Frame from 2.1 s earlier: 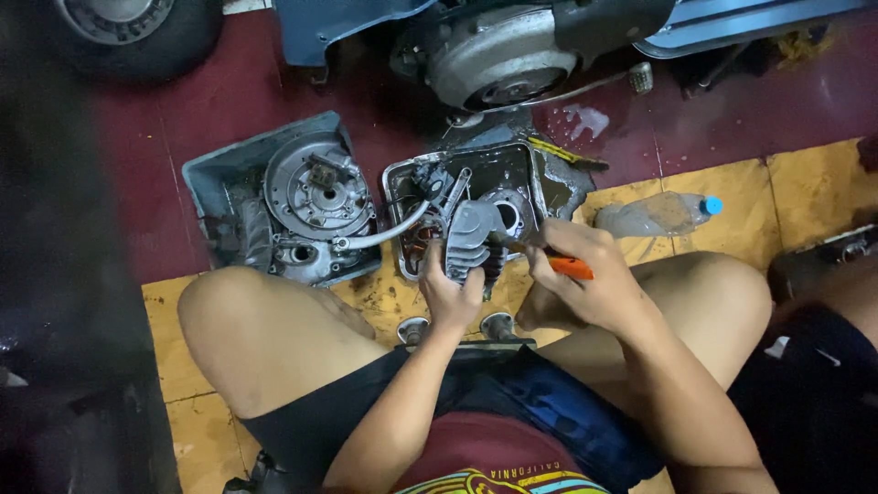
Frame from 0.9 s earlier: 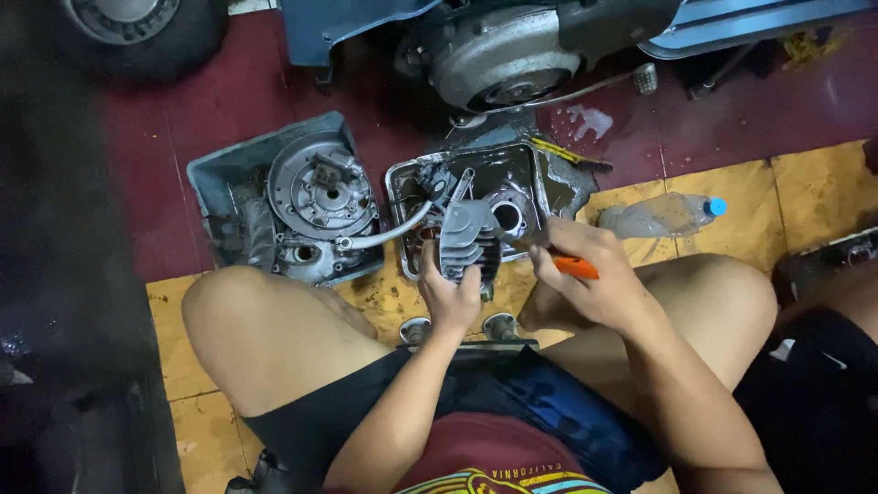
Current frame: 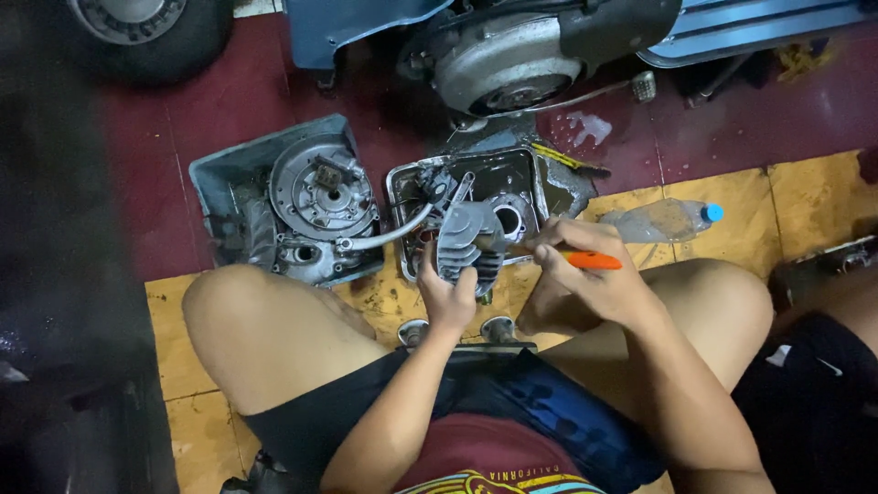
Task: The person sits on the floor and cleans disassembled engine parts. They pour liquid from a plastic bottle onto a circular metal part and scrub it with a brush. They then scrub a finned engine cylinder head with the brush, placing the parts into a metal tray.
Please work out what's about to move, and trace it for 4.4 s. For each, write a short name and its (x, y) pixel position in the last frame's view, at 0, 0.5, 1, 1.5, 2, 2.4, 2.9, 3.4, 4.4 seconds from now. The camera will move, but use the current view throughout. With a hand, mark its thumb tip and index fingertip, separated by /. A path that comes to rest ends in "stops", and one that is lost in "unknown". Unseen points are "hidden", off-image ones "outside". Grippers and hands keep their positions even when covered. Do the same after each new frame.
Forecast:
orange-handled brush: (554, 255) (579, 243) (573, 257) (563, 261) (567, 264) (562, 256) (549, 263) (520, 288) (538, 278)
left hand: (474, 269)/(456, 242) (447, 264)/(447, 255) (458, 269)/(454, 252) (461, 266)/(455, 250) (453, 254)/(452, 251) (450, 260)/(453, 250) (451, 258)/(452, 255) (454, 265)/(440, 263) (461, 260)/(452, 258)
right hand: (531, 245)/(540, 264) (563, 236)/(563, 249) (552, 252)/(564, 265) (545, 256)/(556, 271) (546, 258)/(555, 273) (547, 249)/(553, 264) (533, 259)/(543, 269) (497, 294)/(512, 296) (519, 277)/(529, 287)

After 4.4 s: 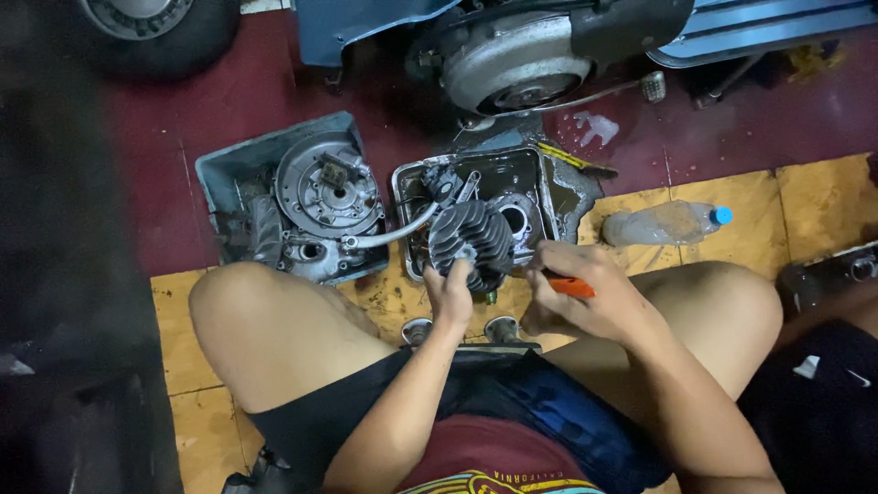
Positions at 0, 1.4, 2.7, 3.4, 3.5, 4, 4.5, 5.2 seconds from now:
finned metal cylinder head: (471, 244) (486, 248) (487, 248) (490, 255) (491, 253) (485, 251) (480, 250) (475, 249)
orange-handled brush: (546, 279) (592, 254) (578, 244) (617, 233) (616, 233) (602, 237) (591, 235) (563, 254)
right hand: (527, 277)/(537, 288) (574, 246)/(578, 264) (572, 237)/(578, 252) (620, 210)/(610, 248) (623, 210)/(610, 243) (598, 217)/(603, 258) (575, 218)/(585, 253) (548, 250)/(555, 272)

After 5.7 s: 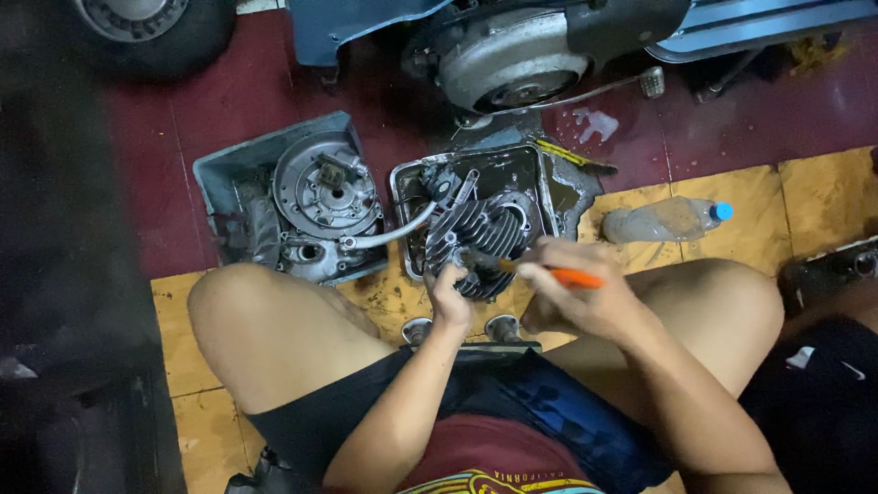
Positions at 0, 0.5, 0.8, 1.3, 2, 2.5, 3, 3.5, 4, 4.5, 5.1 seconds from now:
orange-handled brush: (532, 270) (522, 285) (522, 273) (517, 279) (506, 279) (582, 250) (589, 251) (590, 237) (591, 233) (604, 227) (583, 233)
left hand: (463, 263)/(449, 256) (461, 271)/(451, 267) (463, 271)/(457, 270) (472, 278)/(467, 269) (464, 269)/(454, 263) (447, 263)/(448, 245) (444, 264)/(450, 246) (440, 262)/(450, 244) (447, 262)/(452, 246) (449, 262)/(449, 249) (455, 262)/(448, 254)
right hand: (523, 267)/(529, 285) (507, 279)/(524, 296) (507, 271)/(513, 285) (506, 280)/(517, 288) (491, 283)/(508, 290) (569, 226)/(579, 270) (571, 229)/(595, 273) (586, 207)/(587, 249) (586, 201)/(590, 248) (594, 224)/(599, 222) (576, 223)/(571, 231)

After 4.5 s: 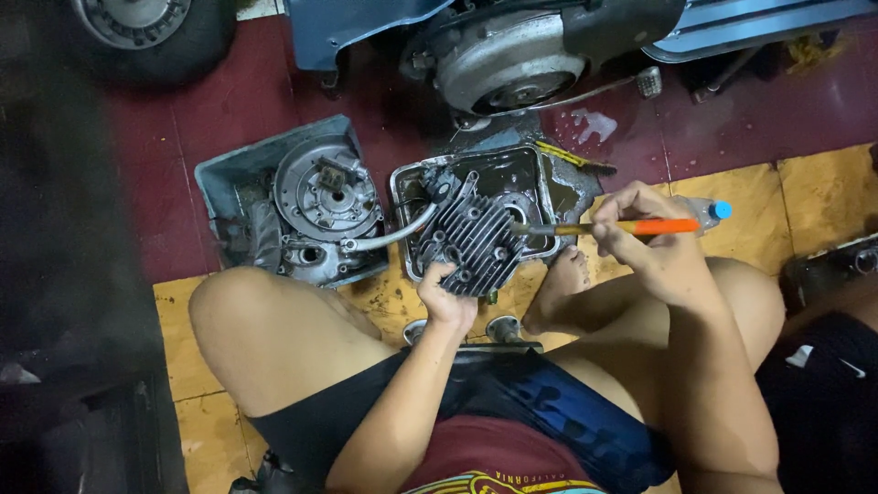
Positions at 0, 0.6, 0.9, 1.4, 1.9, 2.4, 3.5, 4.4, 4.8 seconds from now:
orange-handled brush: (604, 228) (583, 233) (588, 224) (584, 222) (586, 228) (588, 235) (579, 233) (551, 256) (553, 253)
left hand: (450, 264)/(450, 250) (456, 263)/(449, 256) (460, 264)/(451, 260) (458, 265)/(455, 257) (461, 267)/(454, 253) (470, 271)/(458, 249) (464, 267)/(457, 254) (461, 266)/(452, 255) (459, 261)/(456, 251)
right hand: (594, 225)/(599, 223) (575, 223)/(571, 232) (575, 217)/(575, 215) (571, 211)/(573, 213) (571, 218)/(569, 218) (570, 231)/(568, 235) (569, 229)/(567, 231) (540, 252)/(538, 247) (530, 258)/(535, 254)

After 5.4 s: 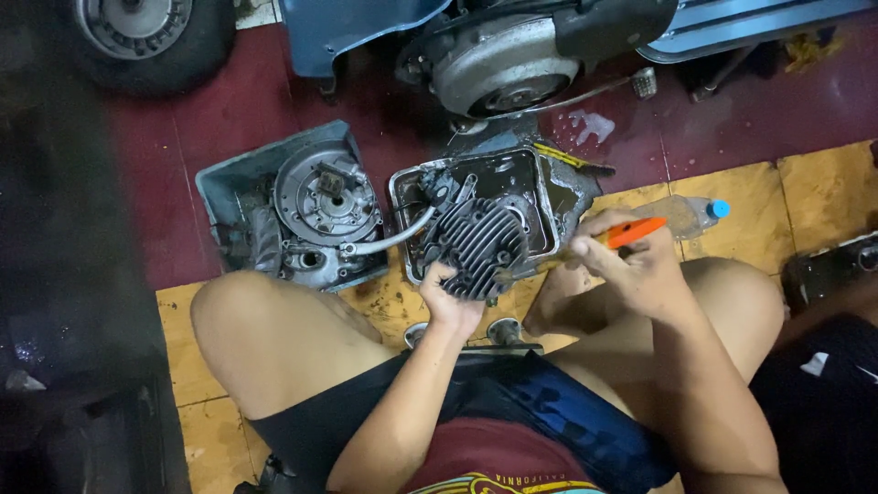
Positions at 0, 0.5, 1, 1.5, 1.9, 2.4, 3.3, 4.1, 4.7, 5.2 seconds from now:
orange-handled brush: (580, 248) (560, 257) (540, 268) (542, 251) (544, 261) (541, 263) (541, 263) (531, 268) (514, 275) (521, 263)
left hand: (450, 268)/(459, 250) (454, 266)/(455, 257) (457, 267)/(449, 258) (456, 269)/(445, 260) (458, 268)/(445, 261) (461, 264)/(444, 260) (464, 259)/(431, 254) (465, 257)/(448, 250) (458, 269)/(448, 252) (463, 267)/(448, 250)
right hand: (567, 242)/(569, 243) (543, 258)/(542, 251) (526, 275)/(527, 270) (528, 263)/(527, 256) (529, 271)/(528, 263) (525, 273)/(521, 263) (522, 268)/(523, 265) (518, 274)/(518, 267) (498, 283)/(507, 278) (506, 265)/(515, 258)

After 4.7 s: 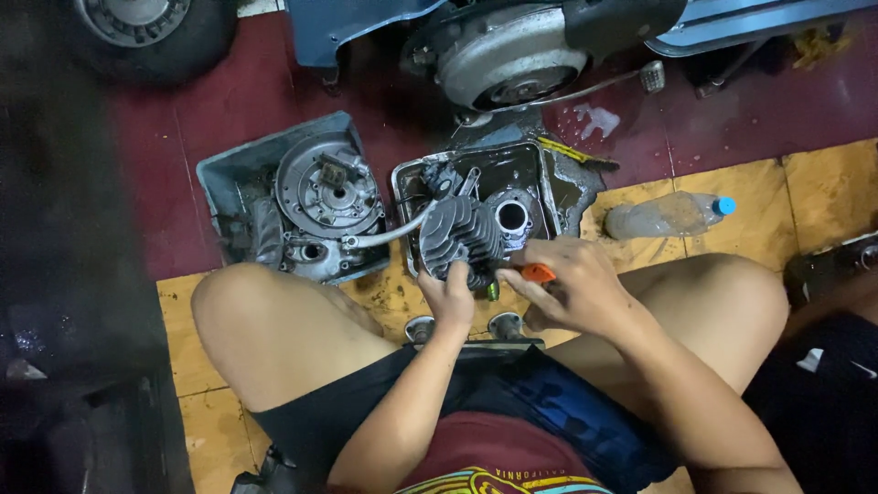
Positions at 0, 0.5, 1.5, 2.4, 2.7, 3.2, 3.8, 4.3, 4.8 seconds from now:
orange-handled brush: (520, 270) (527, 258) (527, 252) (559, 261) (528, 269) (522, 279) (520, 271) (501, 273) (504, 274)
left hand: (462, 263)/(452, 246) (467, 261)/(453, 244) (475, 267)/(453, 233) (468, 273)/(439, 236) (467, 271)/(439, 233) (466, 276)/(441, 238) (459, 269)/(444, 239) (457, 267)/(444, 260) (461, 266)/(447, 258)
right hand: (504, 278)/(513, 273) (512, 260)/(521, 253) (521, 250)/(527, 242) (549, 257)/(549, 258) (517, 271)/(514, 266) (518, 295)/(518, 290) (512, 279)/(507, 275) (497, 284)/(502, 284) (500, 282)/(498, 277)

